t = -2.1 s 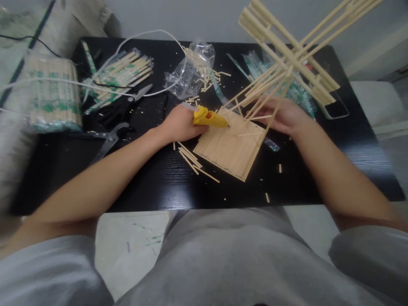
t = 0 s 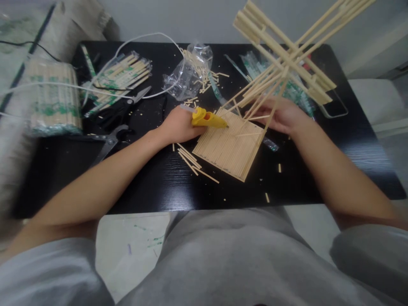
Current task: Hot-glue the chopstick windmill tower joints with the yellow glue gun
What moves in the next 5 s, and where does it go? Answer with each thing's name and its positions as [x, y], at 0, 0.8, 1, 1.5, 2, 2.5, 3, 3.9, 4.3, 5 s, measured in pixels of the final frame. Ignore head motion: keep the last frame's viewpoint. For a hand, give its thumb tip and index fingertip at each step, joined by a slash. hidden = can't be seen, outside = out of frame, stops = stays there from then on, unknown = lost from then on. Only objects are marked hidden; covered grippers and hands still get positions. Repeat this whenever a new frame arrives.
chopstick windmill model: [260, 102] [265, 100] [265, 99] [266, 99] [266, 99] [267, 98] [264, 101] [266, 100] stops
right hand: [250, 99]/[250, 101] [251, 101]/[256, 105] stops

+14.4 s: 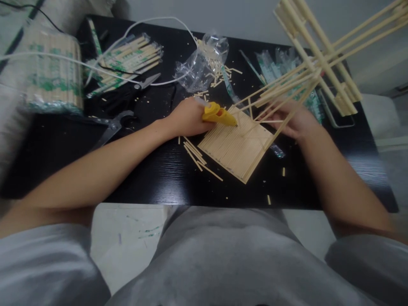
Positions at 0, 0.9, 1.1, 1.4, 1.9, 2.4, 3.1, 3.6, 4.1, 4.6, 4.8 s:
yellow hot glue gun: [217, 115] [219, 115] [217, 116] [213, 119] [210, 117] [206, 116] [206, 116] [205, 115] [204, 112] [202, 114] [206, 116]
chopstick windmill model: [279, 104] [283, 103] [279, 103] [262, 113] [247, 116] [249, 113] [247, 112] [244, 113] [238, 110] [244, 106] [247, 110]
left hand: [209, 124]/[212, 118] [211, 125]/[212, 119] [209, 124]/[210, 119] [207, 125]/[205, 123] [206, 123]/[199, 123] stops
right hand: [263, 102]/[263, 102] [262, 105]/[267, 103] [260, 103]/[266, 102] [259, 100]/[262, 102] [258, 98]/[258, 104] [267, 95]/[261, 105] [264, 92]/[260, 103] [261, 91]/[260, 103] [254, 96]/[259, 101] stops

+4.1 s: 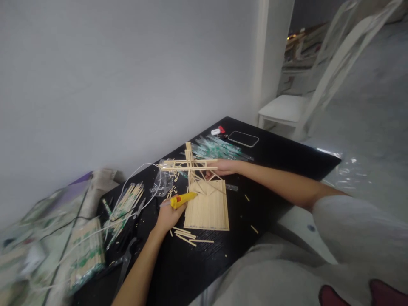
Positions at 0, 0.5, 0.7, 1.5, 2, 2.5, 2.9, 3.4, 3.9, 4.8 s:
chopstick windmill model: [198, 183] [199, 178] [203, 179] [201, 181] [201, 181] [202, 179] [204, 178] [205, 176] [206, 174] [206, 172]

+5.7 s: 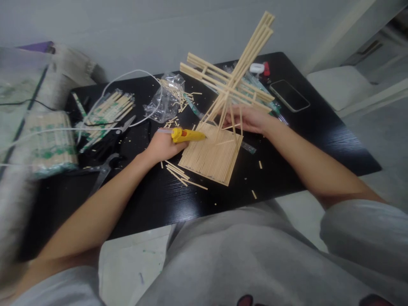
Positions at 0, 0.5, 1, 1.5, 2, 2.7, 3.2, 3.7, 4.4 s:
chopstick windmill model: [222, 114] [223, 114] [223, 114] [224, 114] [225, 114] [226, 113] [227, 113] [231, 112] [233, 110]

